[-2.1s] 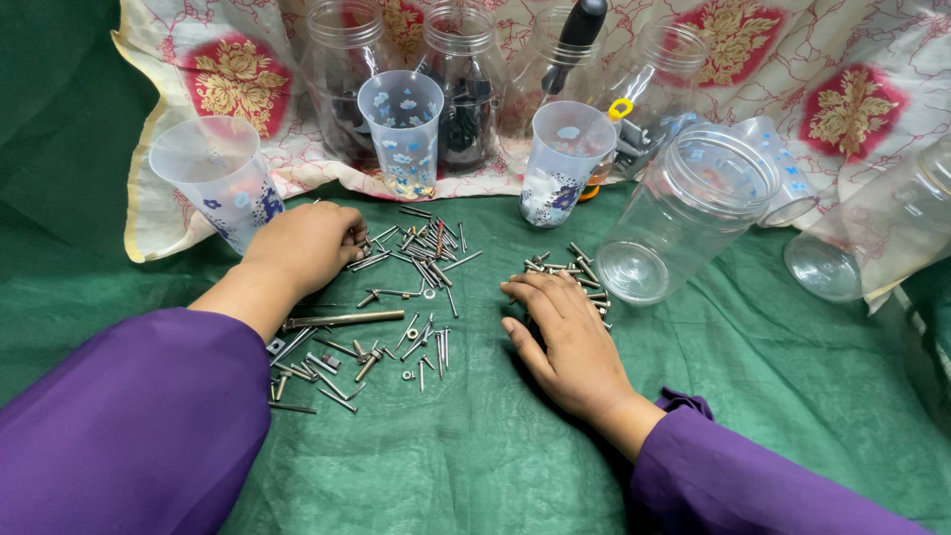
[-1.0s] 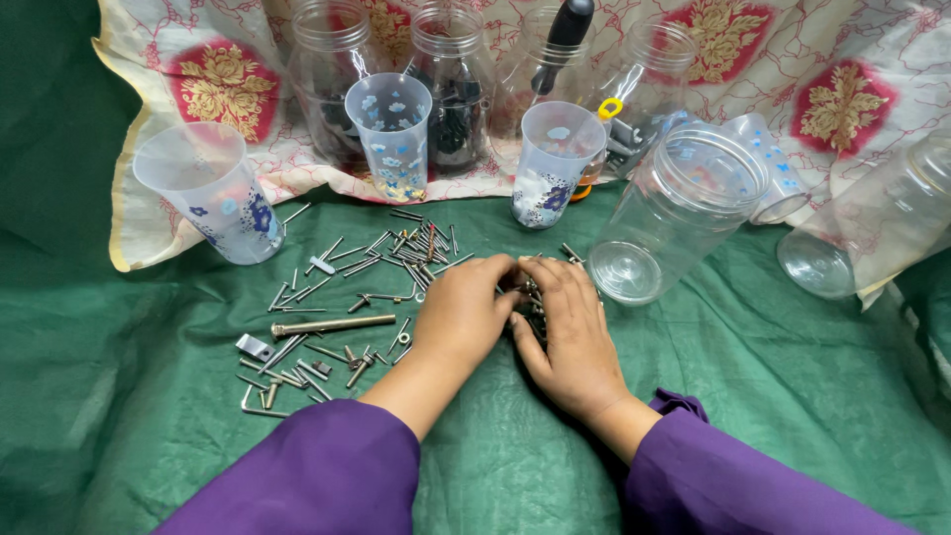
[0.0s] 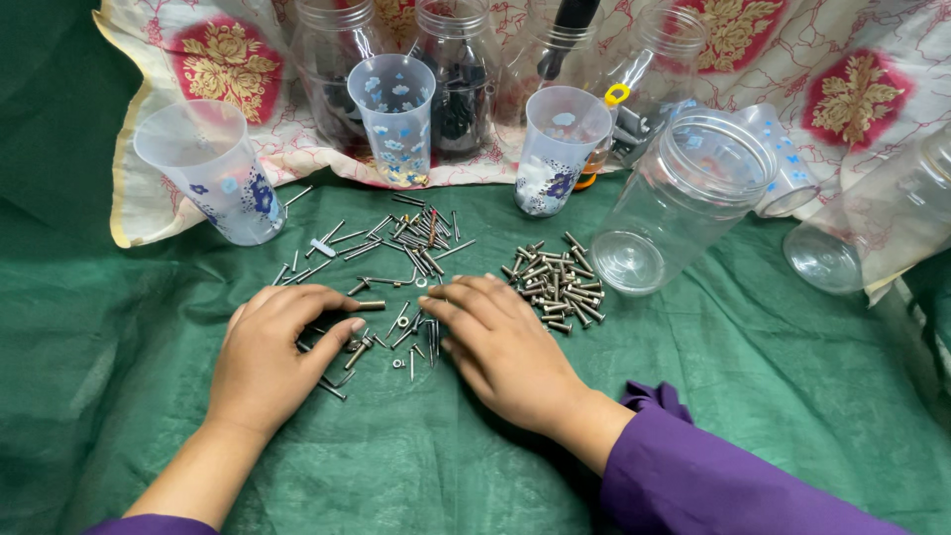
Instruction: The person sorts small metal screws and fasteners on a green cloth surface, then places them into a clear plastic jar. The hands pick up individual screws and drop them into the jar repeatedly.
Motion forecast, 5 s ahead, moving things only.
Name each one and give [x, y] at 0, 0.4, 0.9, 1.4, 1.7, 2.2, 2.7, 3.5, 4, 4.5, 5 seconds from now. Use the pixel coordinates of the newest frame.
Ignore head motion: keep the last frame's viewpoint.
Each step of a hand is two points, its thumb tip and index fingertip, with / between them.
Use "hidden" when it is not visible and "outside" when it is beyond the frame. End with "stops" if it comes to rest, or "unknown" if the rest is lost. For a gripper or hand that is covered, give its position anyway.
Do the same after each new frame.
left hand: [357, 325]/[342, 305] [366, 356]/[352, 335] [380, 355]/[353, 339] [375, 335]/[365, 322] [385, 348]/[376, 331] [434, 296]/[430, 278] [530, 282]/[532, 265] [503, 334]/[510, 313] [431, 351]/[434, 314] [266, 374]/[260, 334] [290, 361]/[268, 345]
right hand: [450, 349]/[426, 302] [423, 382]/[396, 352] [469, 352]/[449, 327] [521, 323]/[512, 282] [526, 325]/[519, 286] [530, 320]/[527, 273] [538, 314]/[547, 256] [514, 334]/[508, 272] [519, 325]/[516, 278] [527, 317]/[531, 264] [528, 316]/[534, 266]

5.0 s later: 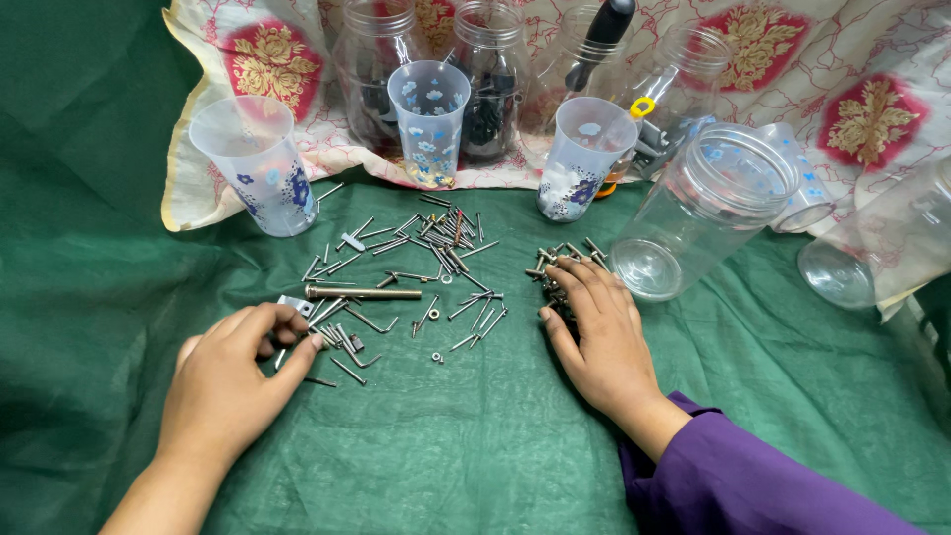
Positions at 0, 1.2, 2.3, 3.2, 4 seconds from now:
pile of assorted nails and fasteners: [380, 282] [380, 282] [389, 271] [344, 279] [332, 279]
long metal bolt: [363, 293] [363, 293] [354, 287] [331, 300] [315, 294]
left hand: [314, 348]/[293, 332] [561, 297]/[560, 286] [513, 293]/[499, 233] [455, 254]/[401, 209] [471, 285]/[464, 242]
right hand: [545, 316]/[552, 267] [556, 311]/[573, 249] [540, 311]/[551, 255] [550, 308]/[567, 254] [563, 296]/[555, 289]

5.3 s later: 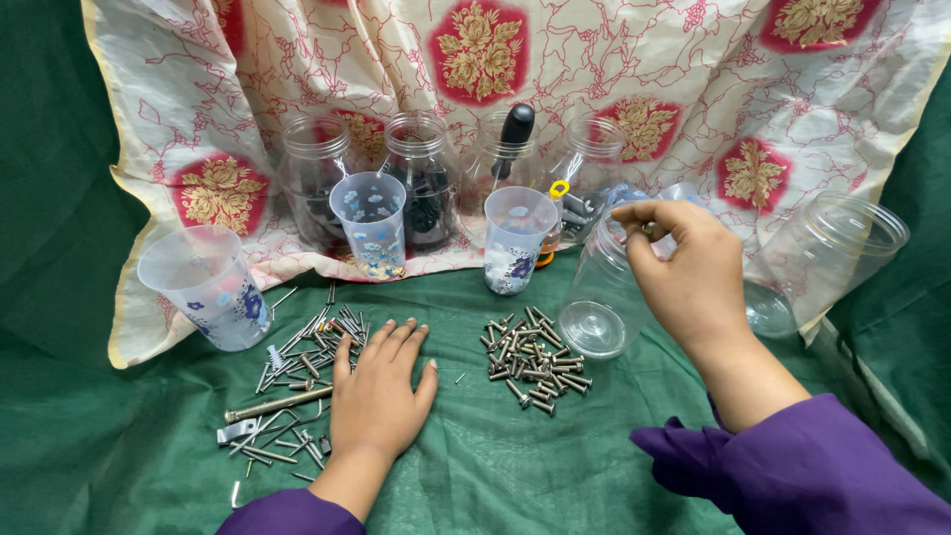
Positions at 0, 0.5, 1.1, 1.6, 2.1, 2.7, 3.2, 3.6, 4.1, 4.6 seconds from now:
clear plastic jar: [614, 279] [562, 247] [435, 299] [429, 296] stops
left hand: [430, 366]/[419, 327] [456, 376]/[416, 311] [461, 379]/[381, 308] [455, 373]/[376, 307] stops
right hand: [633, 229]/[622, 210] [558, 242]/[556, 213] [471, 301]/[493, 230] [504, 377]/[497, 341] [502, 357]/[507, 344] [502, 248]/[511, 235] [438, 264]/[432, 236] [481, 254]/[481, 219] [491, 373]/[480, 332] [501, 368]/[496, 353]

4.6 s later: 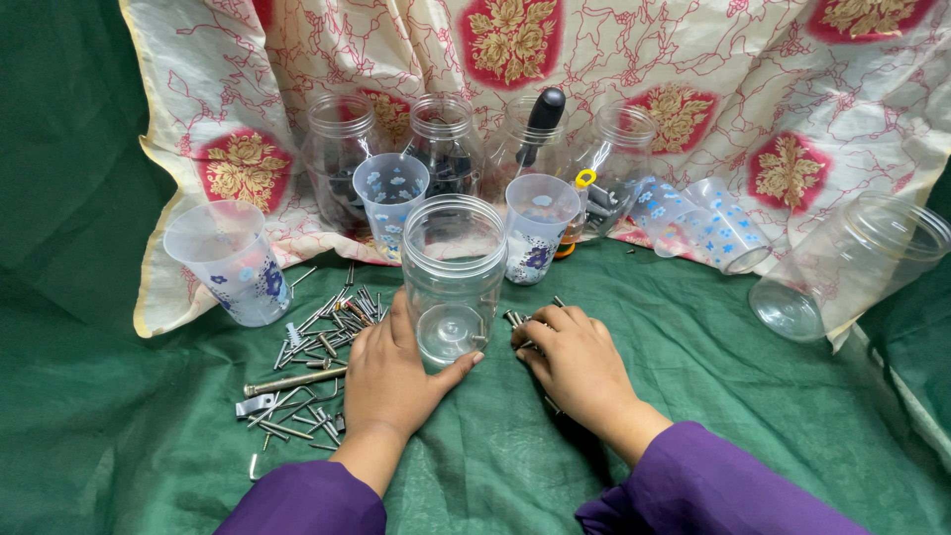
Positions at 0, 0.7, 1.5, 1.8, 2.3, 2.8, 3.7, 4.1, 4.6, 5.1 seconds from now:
right hand: [522, 356]/[518, 341] [532, 348]/[520, 341] [523, 348]/[520, 335] [522, 281]/[523, 265] [506, 239]/[477, 212] [493, 243]/[473, 235] [498, 358]/[503, 303] [512, 364]/[509, 331] [542, 351]/[524, 346] [535, 344]/[525, 331]

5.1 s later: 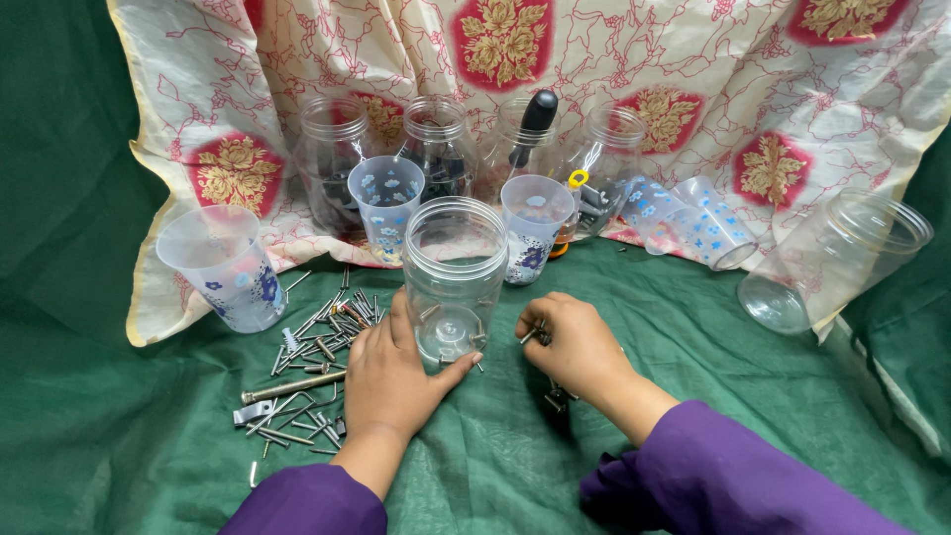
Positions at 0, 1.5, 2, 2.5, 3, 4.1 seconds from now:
right hand: [533, 343]/[524, 330] [468, 241]/[458, 214] [504, 356]/[501, 306] [529, 364]/[525, 343] [546, 371]/[525, 341] [538, 290]/[535, 277]

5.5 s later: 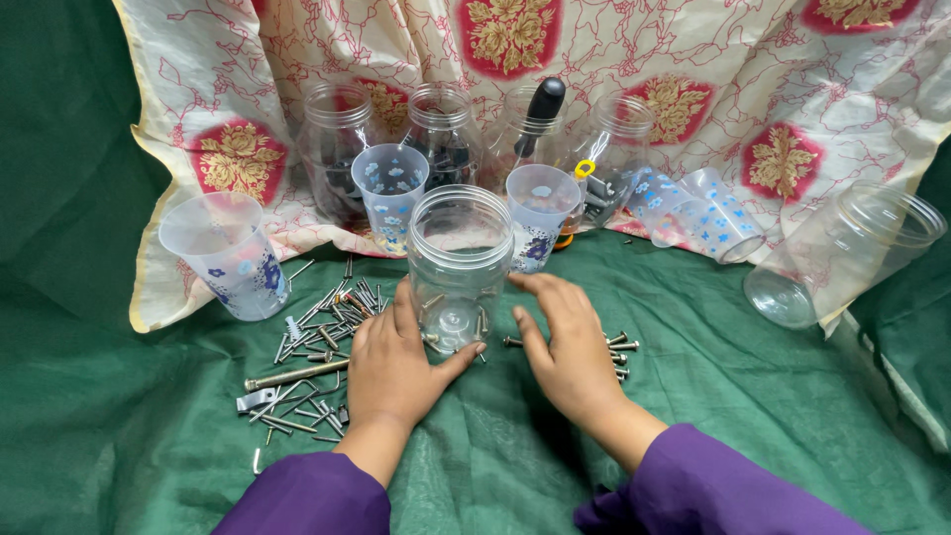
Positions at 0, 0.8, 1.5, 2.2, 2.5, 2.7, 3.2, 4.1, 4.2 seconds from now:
handful of short metal screws: hidden hidden [552, 330] [550, 326] [543, 325] [542, 328] [540, 337] [469, 189] [451, 208]
right hand: [518, 314]/[514, 278] [546, 341]/[541, 323] [554, 341]/[541, 324] [551, 339]/[537, 321] [551, 337]/[534, 315] [551, 337]/[535, 322] [546, 337]/[542, 328] [471, 203]/[472, 177] [457, 217]/[457, 189]

